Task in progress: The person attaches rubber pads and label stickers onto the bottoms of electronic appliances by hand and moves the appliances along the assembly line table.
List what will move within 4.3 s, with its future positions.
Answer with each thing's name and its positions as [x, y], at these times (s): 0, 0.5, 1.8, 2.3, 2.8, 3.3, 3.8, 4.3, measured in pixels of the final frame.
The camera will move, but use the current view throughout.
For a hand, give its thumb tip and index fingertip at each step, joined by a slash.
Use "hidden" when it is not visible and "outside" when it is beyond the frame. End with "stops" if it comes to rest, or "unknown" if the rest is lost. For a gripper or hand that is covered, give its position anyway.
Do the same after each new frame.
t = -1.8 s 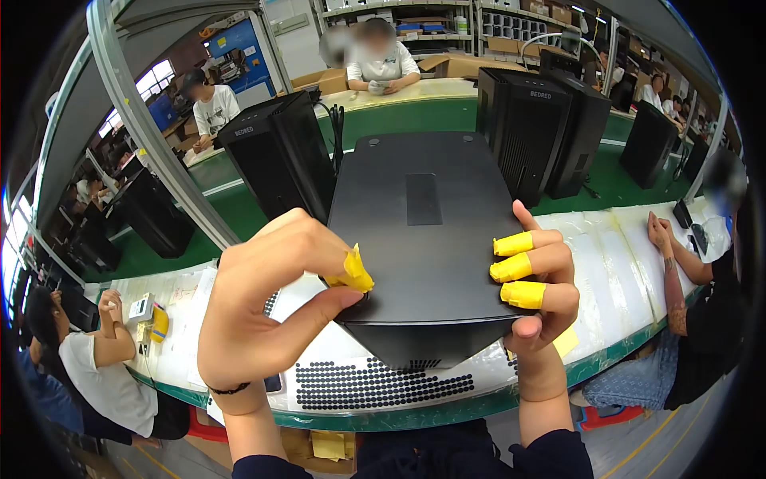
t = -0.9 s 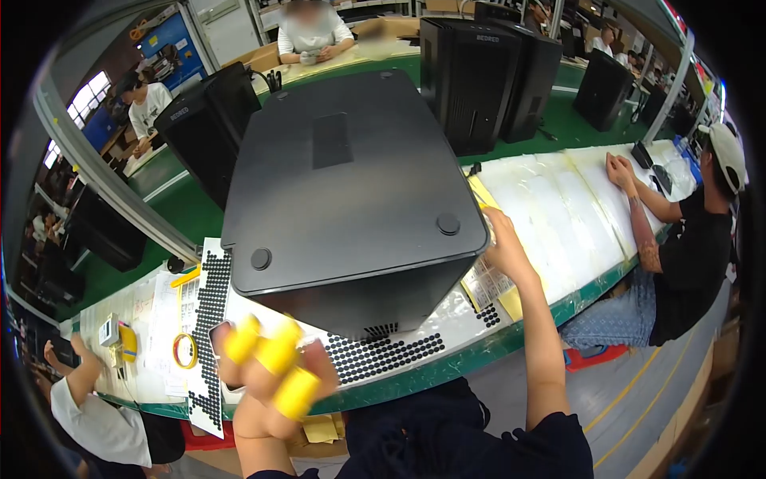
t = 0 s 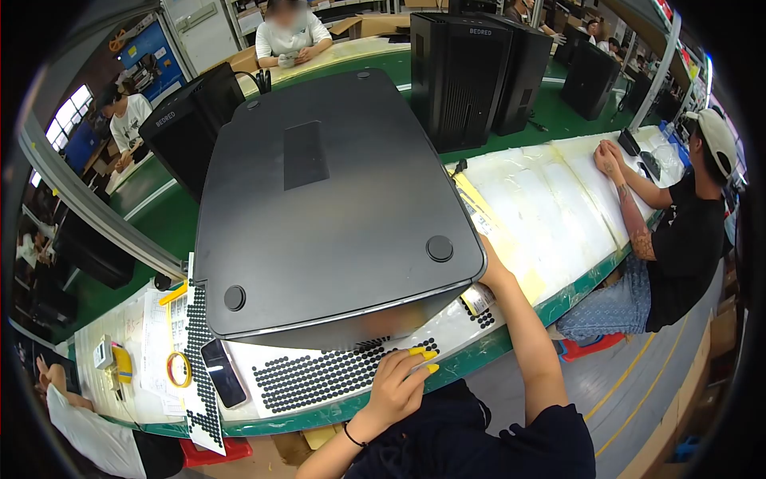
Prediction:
black appliance: [335, 216] [335, 216] [350, 209] [379, 266] [376, 302] [370, 307] [370, 315] [371, 317]
silver label sticker: hidden hidden [510, 167] [410, 190] [415, 264] [406, 277] [408, 286] [406, 284]
yellow sheet of labels: [478, 297] [483, 294] [468, 264] stops
left hand: [421, 376]/[431, 367] [420, 381]/[426, 372] [194, 304]/[169, 201] [240, 447]/[166, 302] outside/[176, 367] outside/[184, 373] outside/[195, 383] outside/[200, 385]
right hand: [448, 254]/[445, 244] [445, 252]/[437, 240] [509, 141]/[516, 104] [282, 217]/[281, 54] [271, 378]/[235, 172] [272, 385]/[228, 229] [294, 375]/[251, 311] [312, 341]/[254, 288]

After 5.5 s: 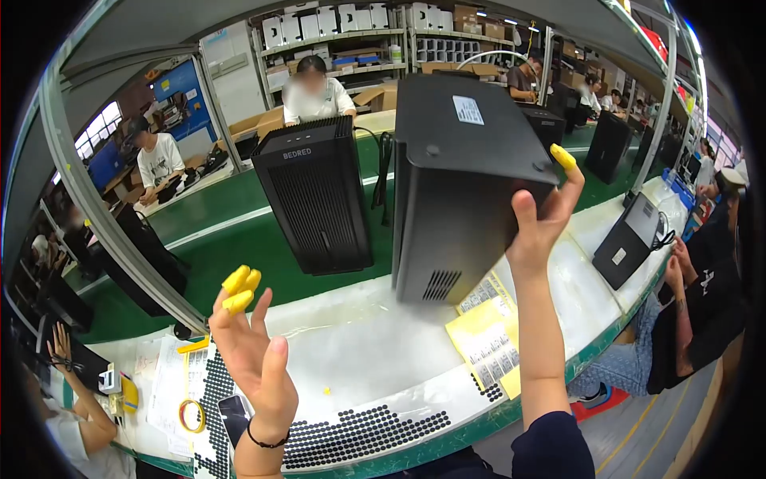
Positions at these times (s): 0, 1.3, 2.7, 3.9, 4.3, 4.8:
black appliance: [542, 127] [526, 158] [558, 224] [287, 376] [250, 333] [343, 293]
left hand: [279, 341]/[234, 287] [439, 313]/[427, 290] [535, 235]/[521, 209] [251, 400]/[288, 386] [224, 402]/[220, 373] [365, 399]/[274, 385]
right hand: [513, 190]/[555, 149] [549, 109]/[577, 124] [581, 274]/[573, 260] [485, 431]/[410, 333] [358, 280]/[363, 255] [393, 285]/[381, 288]

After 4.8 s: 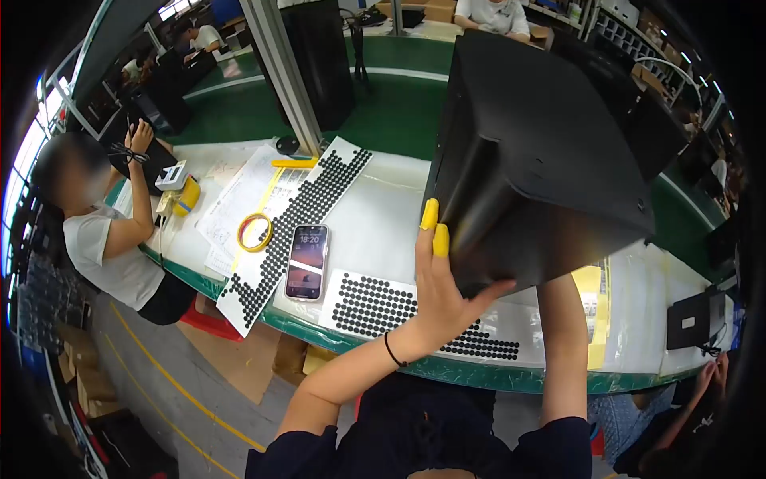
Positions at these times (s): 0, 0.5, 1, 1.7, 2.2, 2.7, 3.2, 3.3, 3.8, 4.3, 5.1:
black appliance: [533, 168] [513, 153] stops
left hand: [507, 282]/[435, 215] [409, 291]/[408, 271] [404, 303]/[411, 296] [408, 296]/[413, 286] [404, 305]/[414, 299] [375, 126]/[365, 121] [471, 27]/[457, 19] [469, 28]/[456, 21] [461, 31]/[464, 23] [464, 35]/[464, 29] [466, 33]/[458, 27]
right hand: [543, 197]/[524, 196] [548, 236]/[551, 223] [488, 335]/[488, 326] [487, 328]/[489, 321] [499, 348]/[492, 339] [498, 337]/[497, 329] [500, 324]/[503, 319] [499, 324]/[504, 319] [504, 319]/[509, 314] [619, 105]/[627, 101] [575, 58]/[580, 45]

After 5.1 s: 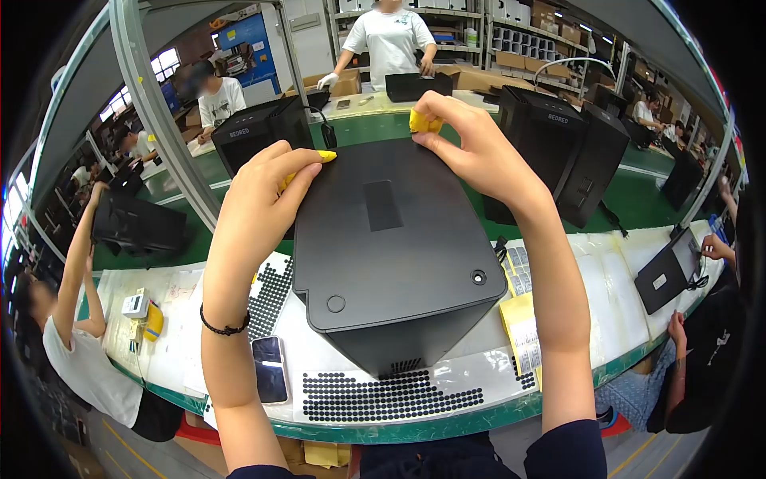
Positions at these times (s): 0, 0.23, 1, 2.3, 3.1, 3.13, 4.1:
yellow sheet of labels: [521, 333] [521, 333] [521, 333] [521, 333] [513, 336] [511, 336] [535, 371]
round black rubber pad: hidden hidden [471, 266] [469, 274] [415, 255] stops
round black rubber pad: hidden hidden [318, 321] [346, 304] [338, 297] stops
left hand: [313, 166]/[308, 159] [315, 168]/[317, 156] [311, 320]/[261, 284] [333, 325]/[321, 303] [484, 387]/[502, 385] [497, 385]/[511, 378] [521, 369]/[524, 366]
right hand: [421, 138]/[425, 120] [441, 148]/[444, 132] [486, 284]/[498, 259] [486, 329]/[494, 270] [533, 330]/[548, 305] [533, 329]/[546, 305] [545, 351]/[548, 348]

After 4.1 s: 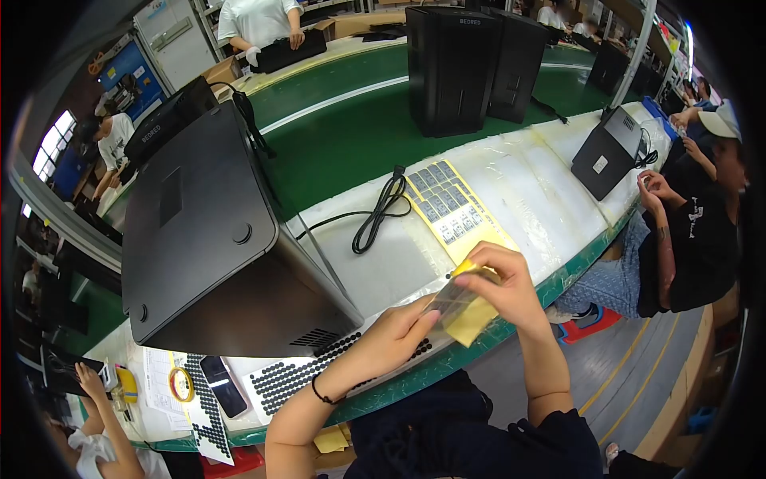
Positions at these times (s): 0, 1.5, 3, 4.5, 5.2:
black appliance: [221, 245] [221, 245] [284, 291] [353, 126] [363, 83]
silver label sticker: hidden [489, 192] [340, 237] [374, 18] [374, 18]
yellow sheet of labels: [464, 305] [443, 257] stops
left hand: [437, 312]/[445, 304] [332, 360]/[305, 340] [213, 475]/[149, 400] [201, 181]/[143, 119] [329, 233]/[319, 206]
right hand: [459, 283]/[462, 278] [489, 164]/[488, 133] [147, 322]/[110, 252] [398, 128]/[421, 69] [372, 25]/[385, 18]

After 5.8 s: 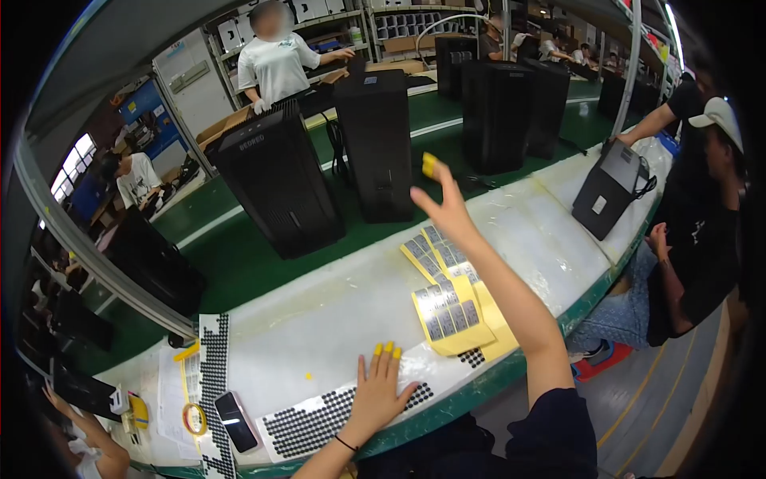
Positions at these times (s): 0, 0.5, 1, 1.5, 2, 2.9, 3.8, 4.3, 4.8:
black appliance: [496, 117] [496, 117] [496, 117] [510, 105] [524, 102] [544, 95] [262, 283] [273, 309] [273, 309]
left hand: [416, 383]/[396, 352] [412, 386]/[393, 355] [411, 379]/[399, 352] [454, 315]/[444, 292] [491, 124]/[505, 144] unknown
right hand: [413, 192]/[431, 159] [490, 277]/[490, 264] [535, 135]/[534, 136] [530, 63]/[544, 75] [557, 77]/[556, 80] [686, 155]/[645, 140] [352, 240]/[337, 262] [389, 319]/[384, 306] [430, 390]/[424, 385]

